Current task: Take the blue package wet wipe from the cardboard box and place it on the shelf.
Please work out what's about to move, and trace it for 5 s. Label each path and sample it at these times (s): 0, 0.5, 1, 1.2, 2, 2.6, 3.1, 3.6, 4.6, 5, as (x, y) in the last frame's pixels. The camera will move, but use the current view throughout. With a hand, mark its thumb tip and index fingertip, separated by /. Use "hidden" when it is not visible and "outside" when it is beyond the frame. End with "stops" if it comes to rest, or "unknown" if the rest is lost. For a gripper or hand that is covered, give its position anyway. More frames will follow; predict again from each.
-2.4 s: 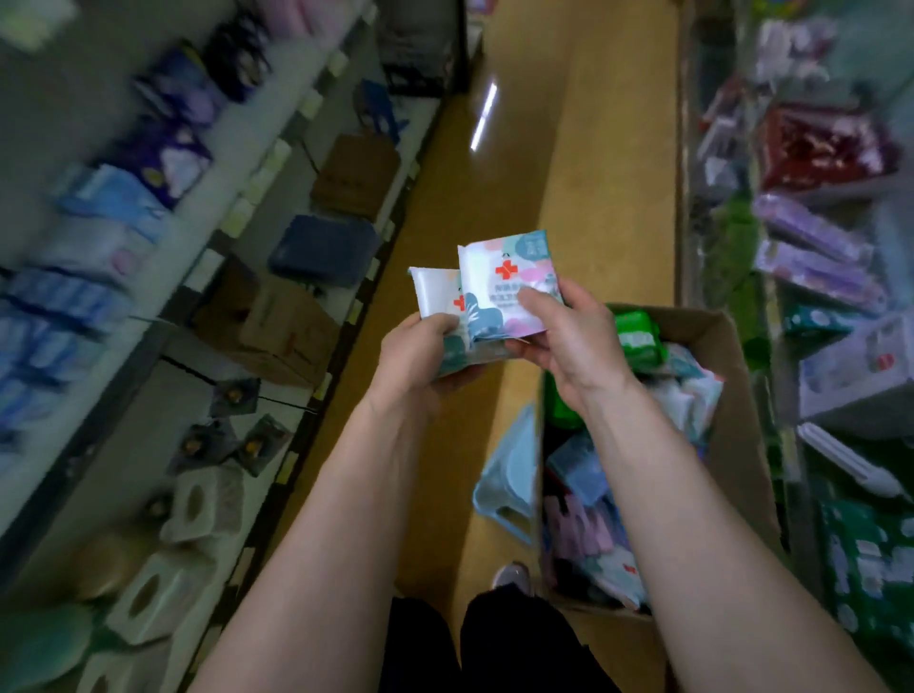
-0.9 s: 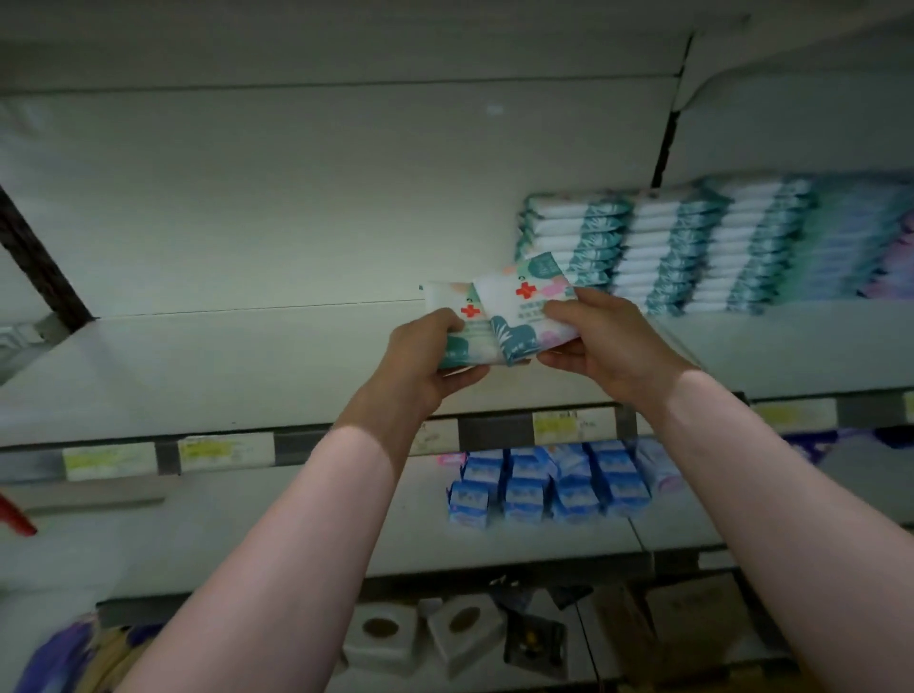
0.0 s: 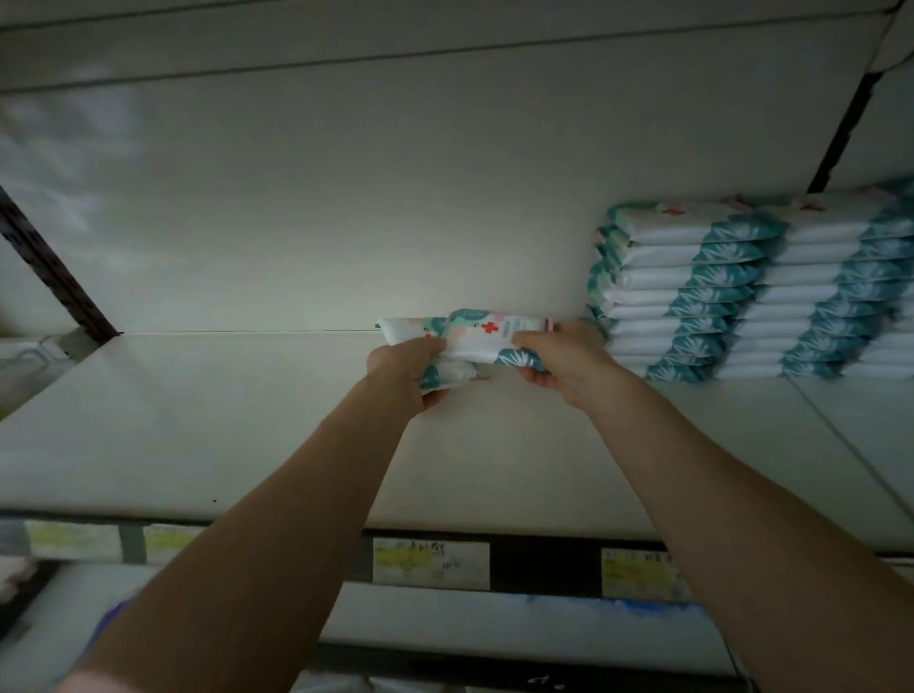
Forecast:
white and teal wet wipe pack: (496, 340) (491, 352) (504, 371) stops
white and teal wet wipe pack: (423, 350) (431, 330) (489, 323) (487, 335) (509, 340) (491, 336) (521, 340) stops
left hand: (451, 345)/(421, 352) (424, 328)/(420, 327) (461, 334)/(448, 335) (460, 336)/(451, 338) (497, 340)/(477, 338) (485, 337)/(474, 346) (500, 388)/(485, 383) (667, 573)/(661, 582) unknown
right hand: (512, 340)/(515, 335) (523, 320)/(537, 305) (523, 315)/(536, 279) (517, 341)/(520, 319) (545, 355)/(533, 318) (514, 356)/(504, 325) (552, 406)/(542, 399) (676, 613)/(684, 595) unknown

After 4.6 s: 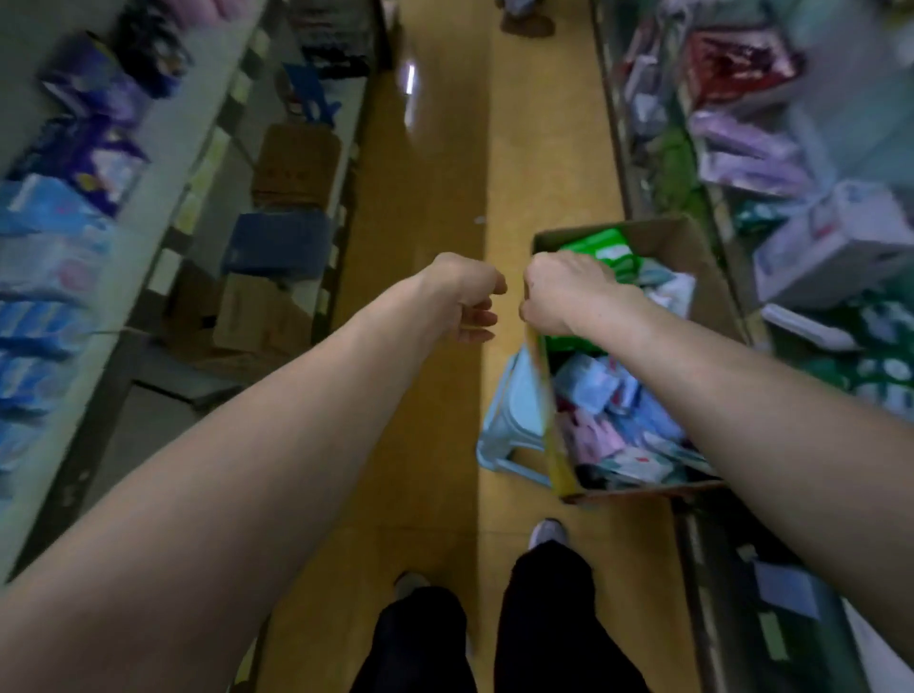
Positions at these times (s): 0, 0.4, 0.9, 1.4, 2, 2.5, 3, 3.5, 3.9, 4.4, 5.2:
white and teal wet wipe pack: (665, 299) (665, 299) (649, 314) (639, 325) (617, 337) (604, 318) (461, 207) outside outside outside outside
white and teal wet wipe pack: hidden hidden hidden (647, 299) (620, 317) (649, 320) (519, 164) outside outside outside outside
left hand: (497, 290)/(499, 292) (640, 322)/(636, 326) (629, 347)/(634, 344) (653, 360)/(618, 340) (623, 340)/(623, 335) (612, 316)/(610, 313) (481, 201)/(463, 199) outside outside outside outside
right hand: (532, 297)/(532, 285) (704, 319)/(704, 310) (663, 340)/(670, 316) (652, 328)/(660, 322) (611, 345)/(627, 316) (642, 318)/(645, 310) (524, 176)/(521, 178) outside outside outside outside

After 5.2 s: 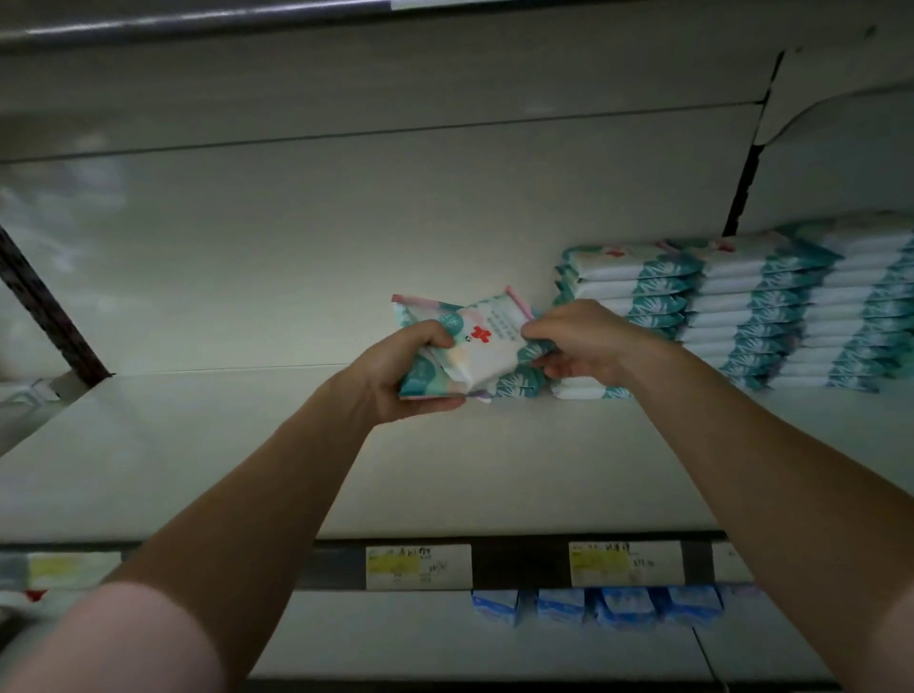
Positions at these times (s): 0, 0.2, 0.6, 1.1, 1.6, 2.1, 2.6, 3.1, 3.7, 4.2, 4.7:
white and teal wet wipe pack: (426, 343) (412, 321) (429, 317) (407, 317) (455, 320) (488, 335) (483, 338) (486, 339) (501, 336) stops
white and teal wet wipe pack: (486, 340) (485, 335) (483, 342) (480, 350) (498, 369) stops
left hand: (455, 351)/(459, 348) (456, 335)/(434, 332) (457, 327)/(427, 313) (405, 301)/(400, 304) (462, 322)/(463, 323) (455, 342)/(445, 316) (485, 328)/(445, 318) (489, 344)/(458, 342) (481, 399)/(473, 373) (472, 398)/(470, 389) (487, 393)/(495, 363)
right hand: (521, 338)/(520, 341) (523, 336)/(529, 341) (531, 343)/(531, 333) (518, 334)/(518, 330) (491, 302)/(483, 304) (525, 336)/(531, 346) (520, 342)/(513, 318) (526, 354)/(512, 329) (562, 404)/(548, 389) (584, 435)/(576, 420) (568, 409)/(562, 395)

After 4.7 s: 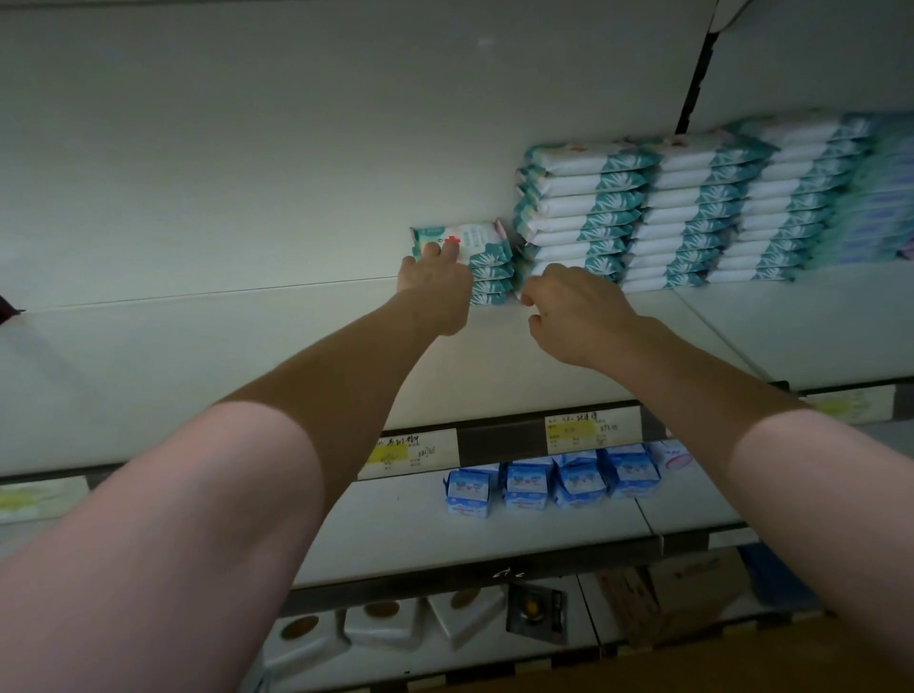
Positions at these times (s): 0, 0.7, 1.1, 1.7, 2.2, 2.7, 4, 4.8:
left hand: (456, 299)/(461, 271) (550, 358)/(555, 332) outside/(907, 671) unknown
right hand: (538, 302)/(531, 292) (601, 378)/(599, 370) outside unknown

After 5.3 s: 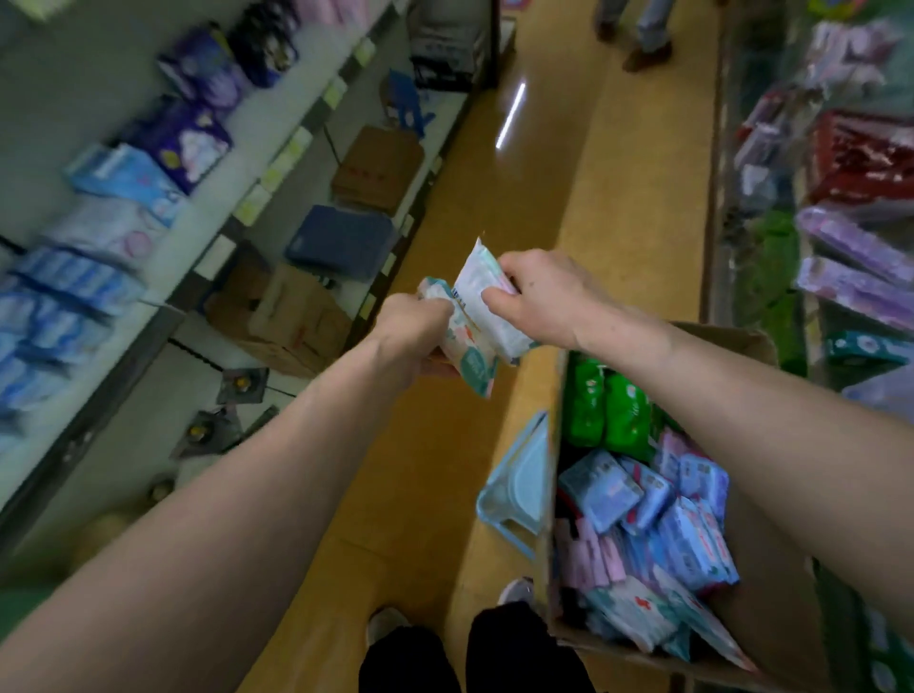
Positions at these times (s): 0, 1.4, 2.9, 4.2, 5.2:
white and teal wet wipe pack: (461, 337) outside outside outside outside
white and teal wet wipe pack: (493, 300) outside outside outside outside
left hand: (447, 307)/(449, 311) outside outside outside outside
right hand: (487, 284)/(510, 298) outside outside outside outside

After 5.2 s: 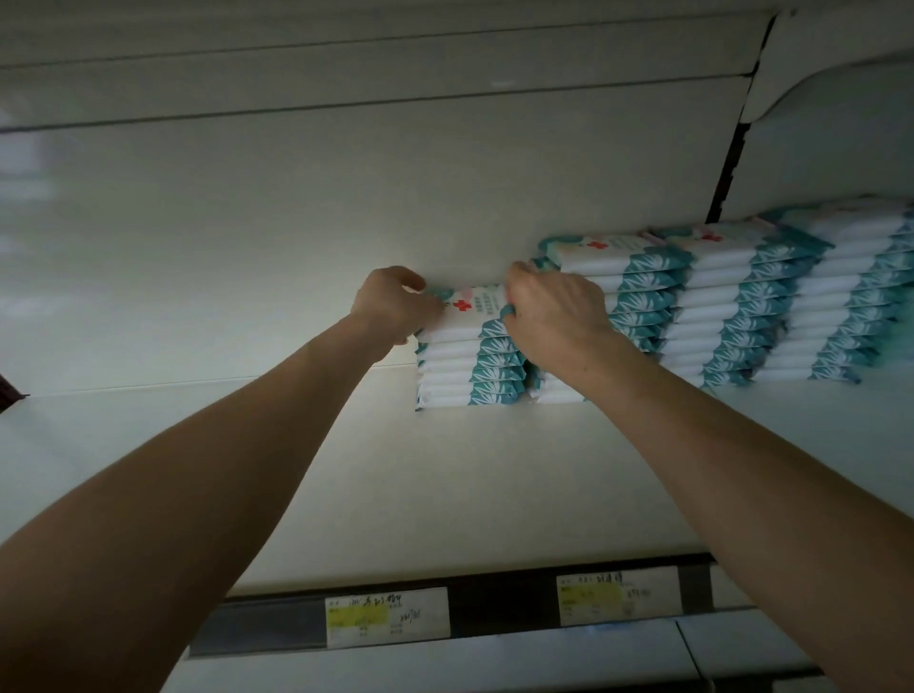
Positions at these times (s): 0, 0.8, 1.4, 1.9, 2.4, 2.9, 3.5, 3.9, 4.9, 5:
left hand: (439, 304)/(427, 285) (454, 352)/(456, 309) (527, 524)/(534, 465) outside unknown
right hand: (518, 299)/(516, 288) (516, 341)/(500, 324) (596, 537)/(590, 522) unknown

